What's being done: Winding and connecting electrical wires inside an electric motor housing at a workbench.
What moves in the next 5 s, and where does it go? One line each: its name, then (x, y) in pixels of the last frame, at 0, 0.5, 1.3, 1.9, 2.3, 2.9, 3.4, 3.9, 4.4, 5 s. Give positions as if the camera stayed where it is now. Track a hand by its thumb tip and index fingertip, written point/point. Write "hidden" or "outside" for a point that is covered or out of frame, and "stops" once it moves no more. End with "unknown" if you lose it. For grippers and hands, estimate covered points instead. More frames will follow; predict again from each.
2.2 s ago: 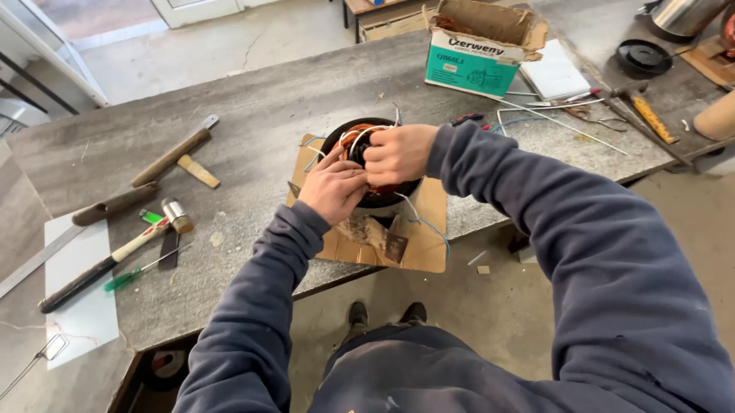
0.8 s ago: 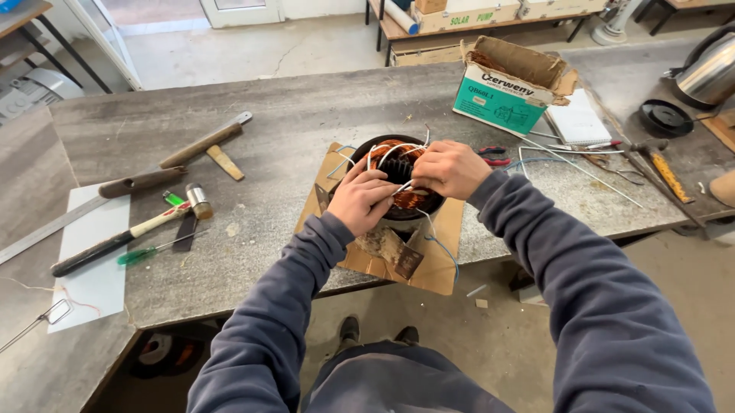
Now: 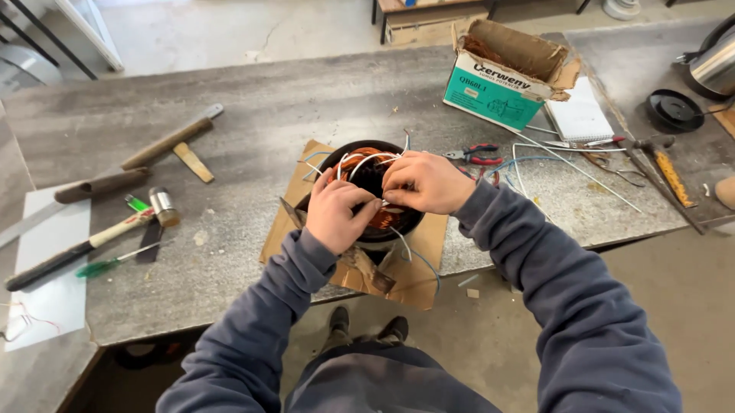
black motor housing with copper windings: (370, 189) (370, 189) (370, 189) (370, 189) (370, 189) (370, 189) (370, 189) (343, 180) (338, 194) (333, 193)
flat brown cardboard sheet: (358, 232) (358, 232) (358, 232) (358, 232) (358, 232) (358, 232) (358, 232) (358, 232) (358, 232) (332, 223)
white sleeved lead wires: (382, 201) (385, 196) (386, 195) (384, 188) (379, 192) (383, 187) (379, 184) (282, 184) stops
left hand: (377, 204)/(372, 204) (375, 203)/(371, 200) (371, 218)/(384, 200) (356, 220)/(385, 201) (359, 215)/(381, 201) (365, 210)/(379, 199) (357, 213)/(366, 198) (318, 207)/(316, 179) (289, 217)/(268, 183) (277, 210)/(268, 176)
right hand: (390, 200)/(390, 193) (392, 202)/(391, 194) (402, 208)/(396, 200) (403, 205)/(395, 195) (391, 208)/(389, 198) (387, 209)/(394, 202) (401, 196)/(407, 188) (402, 189)/(406, 177) (384, 226)/(398, 182) (371, 235)/(393, 204)

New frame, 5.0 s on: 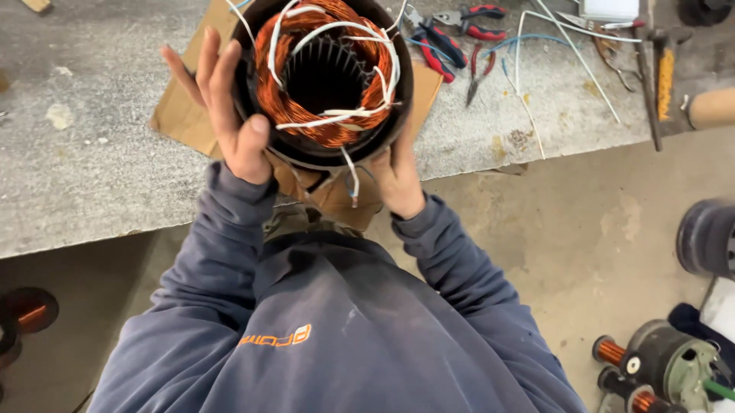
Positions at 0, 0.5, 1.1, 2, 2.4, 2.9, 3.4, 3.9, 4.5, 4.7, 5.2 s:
black motor housing with copper windings: (324, 78) (305, 69) (278, 79) (316, 64) stops
flat brown cardboard sheet: (304, 103) (328, 147) (321, 134) stops
white sleeved lead wires: (339, 116) (339, 116) (339, 116) (339, 116) (339, 116) (339, 116) (319, 75) (304, 64) (326, 49) (328, 47) (333, 44)
left hand: (258, 119)/(231, 49) (196, 64)/(198, 18) (142, 156)/(154, 100) (222, 191)/(222, 180) (213, 157)/(211, 145) (308, 189)/(313, 171) (377, 90)/(368, 78) (373, 81)/(359, 75) (356, 96)/(363, 70) stops
right hand: (377, 150)/(404, 106) (290, 189)/(365, 120) (300, 226)/(296, 199) (269, 253)/(254, 234) (353, 191)/(348, 179) (396, 118)/(397, 100) (381, 53)/(362, 34) (366, 54)/(352, 53) (375, 33)/(366, 36) (371, 37)/(360, 46) (370, 56)/(363, 48)

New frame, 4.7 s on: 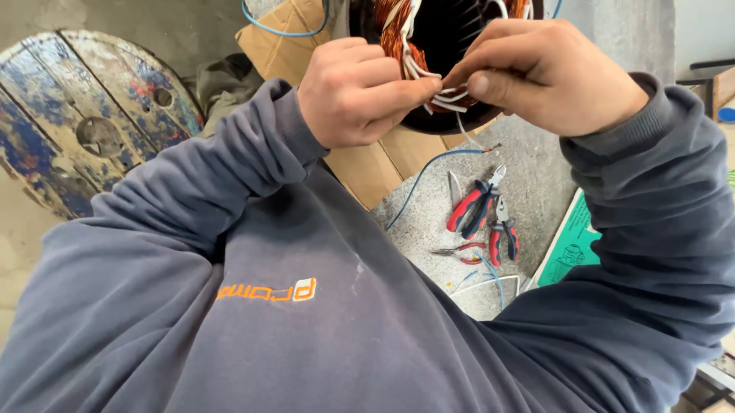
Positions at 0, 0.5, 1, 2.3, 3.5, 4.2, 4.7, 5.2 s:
white sleeved lead wires: (446, 92) (445, 95) (445, 96) (408, 101) (408, 114) (409, 102) stops
left hand: (406, 102)/(433, 88) (402, 101)/(432, 85) (410, 101)/(429, 84) (386, 111)/(395, 92) (407, 122)/(402, 108) (408, 109)/(405, 108) (416, 102)/(416, 92) (414, 104)/(409, 94)
right hand: (470, 82)/(457, 77) (451, 96)/(456, 88) (456, 83)/(457, 81) (432, 84)/(425, 78) (424, 104)/(419, 93) (418, 94)/(419, 87) (426, 93)/(424, 82) (429, 103)/(429, 91)

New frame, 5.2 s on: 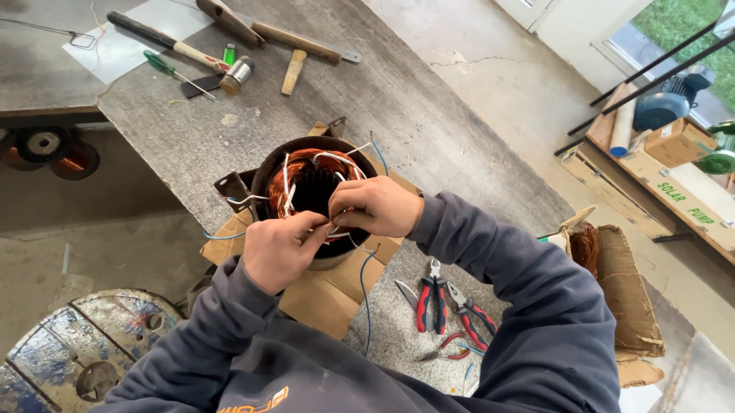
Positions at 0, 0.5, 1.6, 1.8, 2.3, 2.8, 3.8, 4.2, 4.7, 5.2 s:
white sleeved lead wires: (331, 227) (329, 226) (325, 227) (321, 224) (323, 224) (327, 229) (328, 204) (334, 205) (340, 204) (340, 196)
left hand: (329, 228)/(326, 223) (323, 226)/(326, 220) (318, 236)/(317, 220) (313, 236)/(309, 221) (324, 240)/(319, 227) (318, 239)/(318, 231) (318, 211)/(312, 209) (322, 214)/(320, 207) (321, 212)/(327, 203) (328, 206)/(329, 198)
right hand: (340, 225)/(338, 218) (338, 225)/(333, 218) (337, 229)/(336, 220) (348, 228)/(335, 219) (350, 227)/(334, 221) (340, 224)/(335, 214) (343, 197)/(339, 191) (348, 198)/(347, 195) (354, 196)/(346, 196) (359, 189)/(352, 187)

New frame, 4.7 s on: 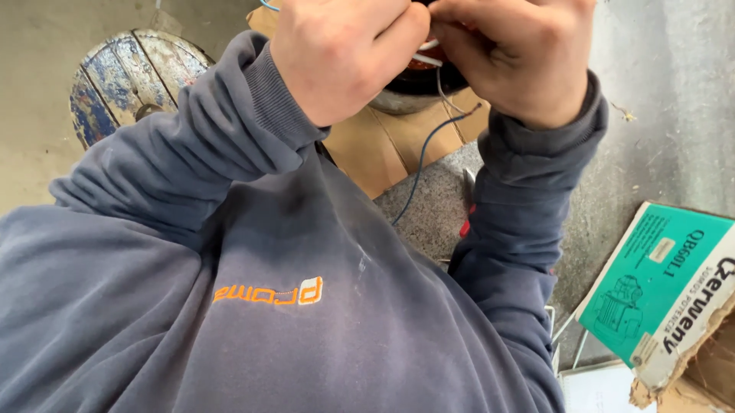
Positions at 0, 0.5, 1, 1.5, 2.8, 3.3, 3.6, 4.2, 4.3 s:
white sleeved lead wires: (428, 34) (434, 19) (446, 32) (407, 37) (388, 87) (385, 121) (403, 116) (434, 180) (430, 178)
left hand: (387, 38)/(404, 20) (405, 30)/(412, 14) (432, 41)/(418, 24) (388, 53)/(394, 11) (367, 97)/(378, 77) (371, 136)/(397, 96) (380, 139)/(410, 102) (387, 173)/(407, 168) (375, 177)/(412, 170)
right hand: (460, 29)/(447, 21) (476, 18)/(465, 6) (478, 27)/(465, 12) (430, 59)/(452, 39) (389, 116)/(393, 105) (412, 156)/(413, 139) (415, 161)/(405, 143) (415, 183)/(455, 199) (410, 185)/(434, 198)

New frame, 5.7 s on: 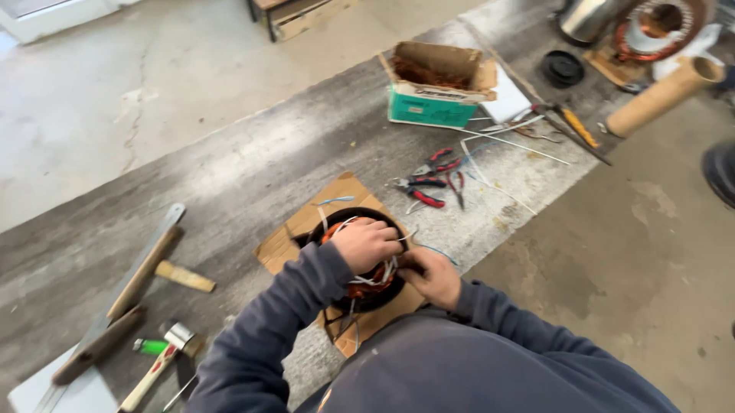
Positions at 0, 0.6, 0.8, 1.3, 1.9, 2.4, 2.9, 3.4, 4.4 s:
white sleeved lead wires: (388, 270) (390, 262) (391, 259) stops
right hand: (401, 276)/(400, 265) (401, 271)/(401, 260) (401, 269)/(401, 260) (399, 267)/(398, 257) (392, 261)/(400, 259) (386, 263)/(396, 257) (388, 259)/(396, 256) (390, 267)/(401, 261) (387, 268)/(398, 259)

